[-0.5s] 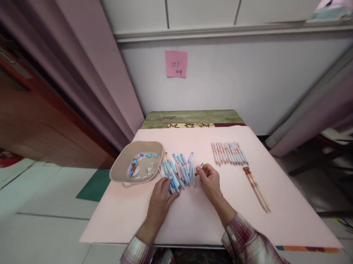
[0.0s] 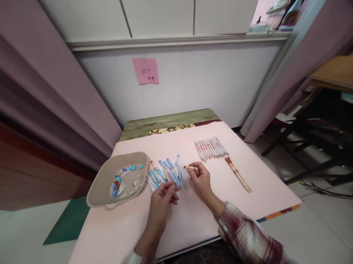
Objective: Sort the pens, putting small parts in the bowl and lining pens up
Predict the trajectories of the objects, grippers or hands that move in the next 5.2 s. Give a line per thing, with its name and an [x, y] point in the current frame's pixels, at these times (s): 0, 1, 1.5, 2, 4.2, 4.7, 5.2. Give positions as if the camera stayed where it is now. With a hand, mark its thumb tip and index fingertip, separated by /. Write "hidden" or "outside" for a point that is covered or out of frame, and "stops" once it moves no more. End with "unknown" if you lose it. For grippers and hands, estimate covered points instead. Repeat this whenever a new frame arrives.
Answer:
beige pen with brown top (upper barrel): [191, 168] hidden hidden hidden [188, 198] [194, 212] [183, 197]
beige upper pen barrel with brown end: [154, 166] [154, 166] [151, 164] [160, 153] [178, 168] stops
beige lower pen barrel: hidden hidden hidden hidden [185, 177] [195, 159] [195, 159]
left hand: [175, 185]/[176, 185] [194, 174]/[197, 172] unknown
right hand: [188, 169]/[189, 168] [170, 172]/[169, 173] [152, 165]/[156, 164] [163, 156]/[166, 157] [186, 175]/[184, 173] [186, 187]/[183, 186] [186, 197]/[186, 196]

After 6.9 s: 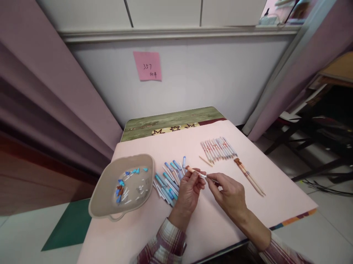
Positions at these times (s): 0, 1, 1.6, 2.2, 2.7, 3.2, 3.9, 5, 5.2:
beige pen with brown top (upper barrel): [192, 171] [183, 166] [178, 166] [178, 166] [178, 166] [180, 167] [189, 170] [195, 174] [197, 174]
beige lower pen barrel: [206, 161] [206, 161] [207, 162] [217, 172] [216, 173] [214, 174] [208, 176] hidden hidden
white pen refill: [206, 177] [195, 168] [192, 168] [192, 167] [193, 168] [193, 169] hidden hidden hidden
left hand: [198, 172]/[198, 170] [182, 167]/[183, 166] [178, 165]/[180, 164] [178, 166]/[180, 165] [179, 165]/[180, 165] [182, 166]/[184, 165] [193, 170]/[193, 170] stops
right hand: [210, 179]/[208, 180] [215, 166]/[214, 165] [208, 163]/[208, 163] [215, 174]/[215, 171] [215, 175]/[214, 172] [214, 176]/[213, 174] [209, 178]/[208, 174] [208, 179]/[211, 188] [205, 182]/[208, 178]

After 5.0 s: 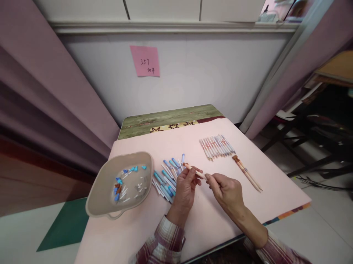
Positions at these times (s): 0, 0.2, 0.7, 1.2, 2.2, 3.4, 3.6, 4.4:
beige pen with brown top (upper barrel): [195, 172] [196, 172] [197, 173] [199, 180] [192, 184] [199, 179] [198, 180] [205, 194]
left hand: [195, 169]/[196, 170] [194, 169]/[195, 168] [195, 168]/[197, 170] [197, 169]/[199, 175] [195, 181]/[192, 186] [110, 190]/[113, 189] unknown
right hand: [208, 176]/[210, 185] [204, 179]/[207, 175] [203, 180]/[207, 180] [202, 180]/[200, 193] [194, 195]/[193, 193] [200, 184]/[197, 182] [199, 185]/[197, 182] [210, 197]/[205, 195]

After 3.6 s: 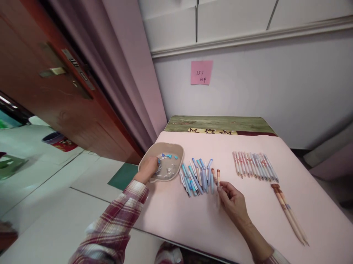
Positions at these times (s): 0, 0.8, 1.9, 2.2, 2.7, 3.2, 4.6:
beige pen with brown top (upper barrel): [218, 183] [220, 195] [220, 203] [233, 199] [275, 195] [276, 194] [280, 205]
beige upper pen barrel with brown end: [213, 175] [213, 175] [213, 175] [213, 175] [213, 175] [213, 175] [228, 162]
small brown pen cap: hidden [203, 175] [213, 193] [226, 184] hidden hidden hidden
right hand: [218, 188]/[217, 186] [225, 202]/[222, 200] [228, 214]/[229, 214] [245, 212]/[244, 212] [284, 206]/[283, 211] [280, 203]/[283, 207] [225, 163]/[227, 164]

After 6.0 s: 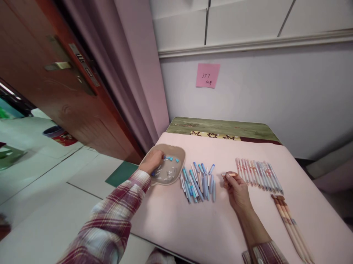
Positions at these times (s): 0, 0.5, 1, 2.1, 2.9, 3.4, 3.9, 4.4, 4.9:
beige upper pen barrel with brown end: [229, 175] [229, 174] [227, 178] [225, 178] [230, 181] [224, 185] [226, 180] [226, 177] [227, 176]
small white pen clicker part: hidden hidden [190, 158] [220, 174] [214, 172] [212, 173] [183, 160] [204, 170] [212, 170]
right hand: [227, 175]/[228, 175] [227, 175]/[228, 175] [227, 177]/[228, 178] [220, 177]/[222, 185] [221, 178]/[220, 183] [216, 182]/[217, 187] [220, 178]/[217, 179] [227, 174]/[224, 177] [227, 175]/[223, 175]

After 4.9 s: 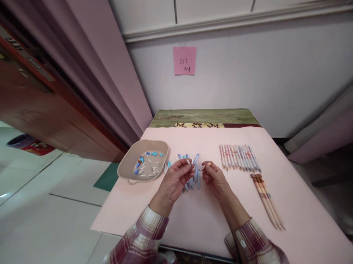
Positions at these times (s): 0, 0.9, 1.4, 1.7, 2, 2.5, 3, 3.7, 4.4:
left hand: [193, 166]/[191, 162] [191, 168]/[189, 165] [190, 168]/[191, 165] [190, 168]/[192, 166] [190, 169]/[191, 165] [189, 169]/[187, 168] [185, 164]/[182, 164] [191, 169]/[186, 164] [194, 169]/[187, 164]

